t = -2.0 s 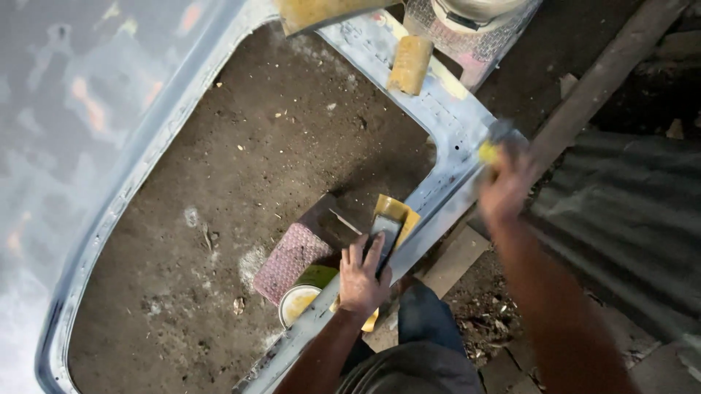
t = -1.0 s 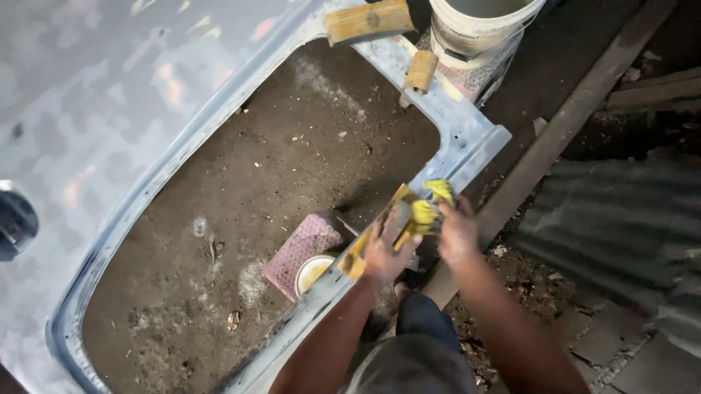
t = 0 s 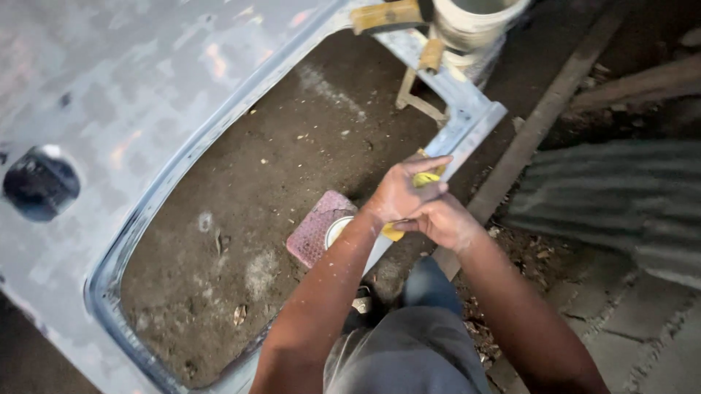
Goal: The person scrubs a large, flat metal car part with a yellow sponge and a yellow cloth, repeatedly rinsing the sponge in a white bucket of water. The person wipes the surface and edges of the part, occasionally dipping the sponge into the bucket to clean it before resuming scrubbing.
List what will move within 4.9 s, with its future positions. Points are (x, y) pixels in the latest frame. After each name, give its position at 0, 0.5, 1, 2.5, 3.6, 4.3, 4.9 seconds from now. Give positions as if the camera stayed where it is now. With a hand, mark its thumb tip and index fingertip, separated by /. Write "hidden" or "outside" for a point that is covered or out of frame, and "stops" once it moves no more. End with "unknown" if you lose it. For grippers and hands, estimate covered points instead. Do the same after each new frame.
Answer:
yellow and grey cloth: (424, 182) (518, 198) (576, 194) (575, 174) (566, 174) (523, 116) (458, 113)
flat grey sanding block with yellow sandpaper: (407, 208) (407, 208) (407, 208) (407, 208) (407, 208) (407, 208) (413, 184)
left hand: (446, 189)/(451, 161) (540, 207)/(565, 186) (612, 192)/(601, 182) (622, 160)/(604, 163) (610, 161)/(592, 170) (493, 112)/(493, 115) (422, 204)/(410, 171)
right hand: (411, 209)/(402, 184) (494, 226)/(481, 212) (520, 213)/(518, 204) (522, 215)/(530, 203) (525, 208)/(531, 201) (520, 130)/(531, 111) (465, 118)/(475, 111)

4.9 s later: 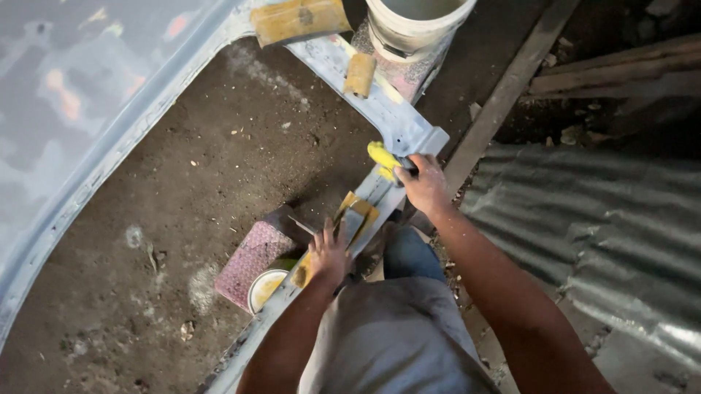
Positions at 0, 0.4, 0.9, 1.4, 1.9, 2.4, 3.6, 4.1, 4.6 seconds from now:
yellow and grey cloth: (389, 161) (393, 128) (429, 72) outside (387, 25) hidden outside outside outside
flat grey sanding block with yellow sandpaper: (345, 230) (362, 203) (400, 134) (417, 63) (426, 81) hidden hidden hidden hidden
left hand: (353, 258)/(340, 220) (365, 224)/(361, 193) (417, 139)/(404, 107) (427, 25)/(409, 21) (384, 34)/(379, 39) (382, 33)/(376, 40) outside outside outside
right hand: (396, 169)/(409, 158) (403, 134)/(410, 119) (444, 74)/(446, 61) outside (394, 6)/(396, 14) (396, 44)/(397, 41) outside outside outside

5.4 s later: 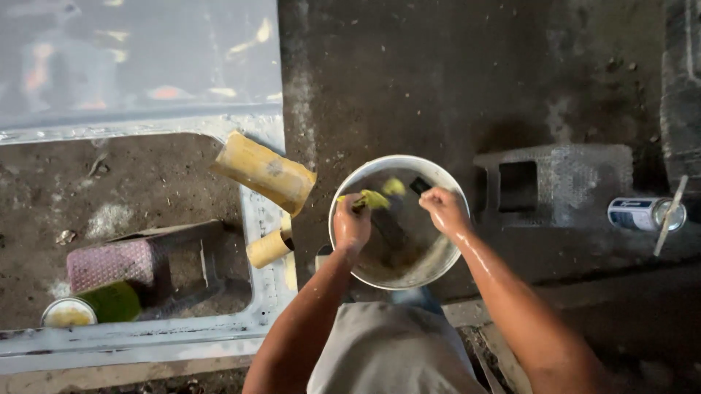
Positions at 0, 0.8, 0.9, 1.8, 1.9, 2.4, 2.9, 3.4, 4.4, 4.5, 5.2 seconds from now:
yellow and grey cloth: (378, 204) hidden hidden (400, 209) (415, 201) (408, 256) (416, 260) (409, 223) (402, 188) (401, 191) (389, 225)
left hand: (364, 207)/(358, 197) (381, 227)/(371, 214) (375, 224)/(367, 214) (417, 198)/(414, 190) (417, 203)/(410, 193) (410, 182)/(414, 187) (397, 180)/(399, 179) (400, 216)/(396, 209) (380, 225)/(376, 216) (378, 226)/(374, 218) (382, 196)/(396, 191)
right hand: (420, 203)/(422, 204) (393, 218)/(393, 212) (394, 208)/(408, 210) (391, 238)/(387, 231) (400, 226)/(397, 224) (400, 293)/(401, 284) (375, 301)/(379, 295) (377, 242)/(377, 240) (397, 209)/(396, 198) (392, 215)/(392, 206) (386, 252)/(384, 229)

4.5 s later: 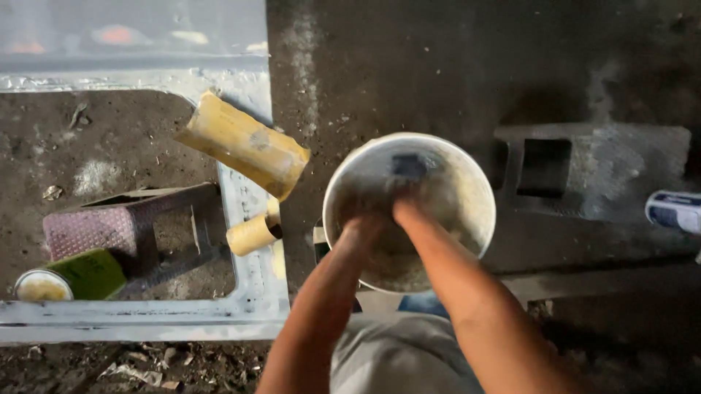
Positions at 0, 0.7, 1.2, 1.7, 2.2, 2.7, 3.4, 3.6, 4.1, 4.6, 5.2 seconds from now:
yellow and grey cloth: (406, 177) (385, 231) (373, 209) (410, 186) (395, 239) (444, 290) (438, 277) (414, 214) (399, 208) (396, 220) (403, 230)
large curved yellow sanding pad: (245, 143) (245, 143) (245, 143) (245, 143) (245, 143) (245, 143) (245, 143) (245, 143) (245, 143) (246, 196) (328, 173)
small yellow sandpaper roll: (253, 234) (253, 234) (253, 234) (253, 234) (253, 234) (253, 234) (253, 234) (253, 234) (253, 234) (274, 233) (341, 219)
left hand: (377, 215)/(373, 205) (384, 182)/(401, 176) (412, 223)/(421, 189) (384, 220)/(383, 209) (377, 199)/(393, 197) (454, 298)/(452, 279) (445, 280)/(439, 269) (416, 204)/(410, 201) (299, 207)/(304, 180) (260, 231)/(257, 211) (339, 247)/(337, 227)
right hand: (394, 198)/(395, 187) (379, 262)/(379, 235) (378, 222)/(380, 206) (407, 205)/(403, 193) (415, 227)/(407, 219) (382, 188)/(384, 179) (385, 176)/(383, 180) (409, 188)/(386, 185) (392, 205)/(391, 205) (386, 225)/(393, 225) (408, 229)/(406, 217)

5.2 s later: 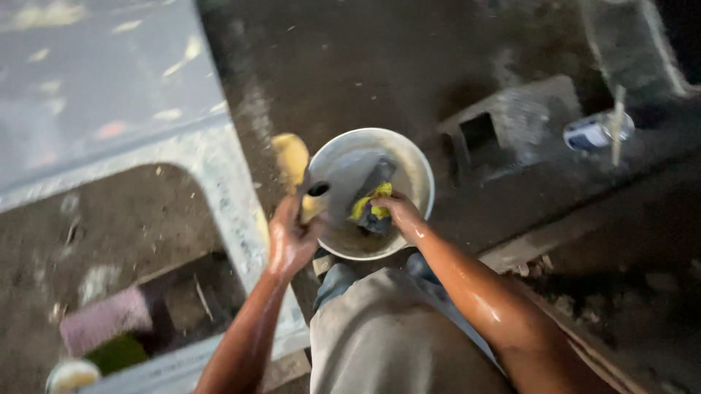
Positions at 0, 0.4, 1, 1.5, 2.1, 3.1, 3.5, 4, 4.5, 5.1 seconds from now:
yellow and grey cloth: (373, 206) (469, 194) (584, 140) (575, 141) (449, 155) (366, 179) (360, 195) (370, 181) (374, 181) (379, 186)
large curved yellow sanding pad: (291, 164) (476, 127) (589, 90) (544, 107) stops
small yellow sandpaper roll: (314, 199) (493, 150) (606, 110) (551, 133) (545, 139) stops
left hand: (318, 217)/(312, 202) (486, 165)/(489, 131) (582, 120)/(606, 99) (544, 142)/(542, 131) (429, 162)/(431, 159) (356, 198)/(342, 190) (345, 191)/(348, 195) (365, 176)/(366, 173) (366, 181)/(352, 181) (341, 175)/(352, 175)
right hand: (377, 202)/(373, 196) (483, 164)/(477, 147) (591, 125)/(590, 132) (574, 138)/(585, 136) (465, 147)/(463, 127) (375, 182)/(371, 180) (381, 195)/(375, 190) (380, 160)/(383, 163) (380, 173)/(386, 174) (390, 159)/(387, 163)

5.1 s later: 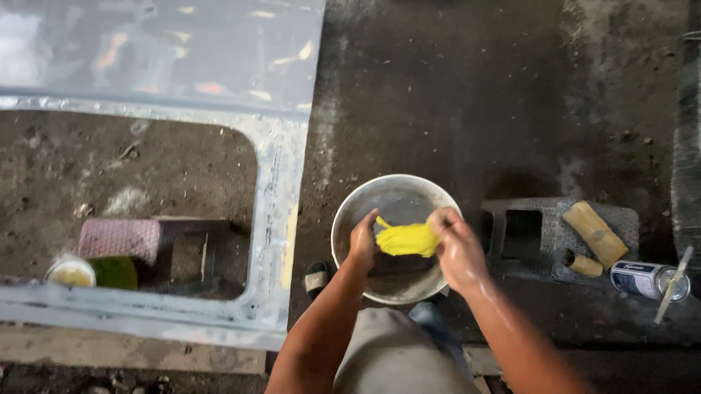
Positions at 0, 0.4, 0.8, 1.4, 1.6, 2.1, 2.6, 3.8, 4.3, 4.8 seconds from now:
yellow and grey cloth: (405, 239) (405, 227) (408, 233) (402, 243) (404, 228) (401, 213) (397, 224) (388, 244) (405, 239) (381, 223)
left hand: (375, 212)/(384, 216) (405, 216)/(394, 220) (376, 217)/(370, 218) (370, 220)/(375, 222) (382, 211)/(390, 206) (403, 202)/(402, 217) (366, 216)/(363, 220) (391, 252)/(377, 243) (384, 250)/(375, 265) (392, 235)/(373, 258)
right hand: (427, 221)/(424, 223) (418, 225)/(404, 225) (421, 212)/(426, 219) (424, 232)/(423, 230) (432, 210)/(421, 211) (412, 220)/(399, 220) (416, 219)/(417, 208) (403, 243)/(386, 236) (388, 223)/(379, 225) (392, 207)/(389, 209)

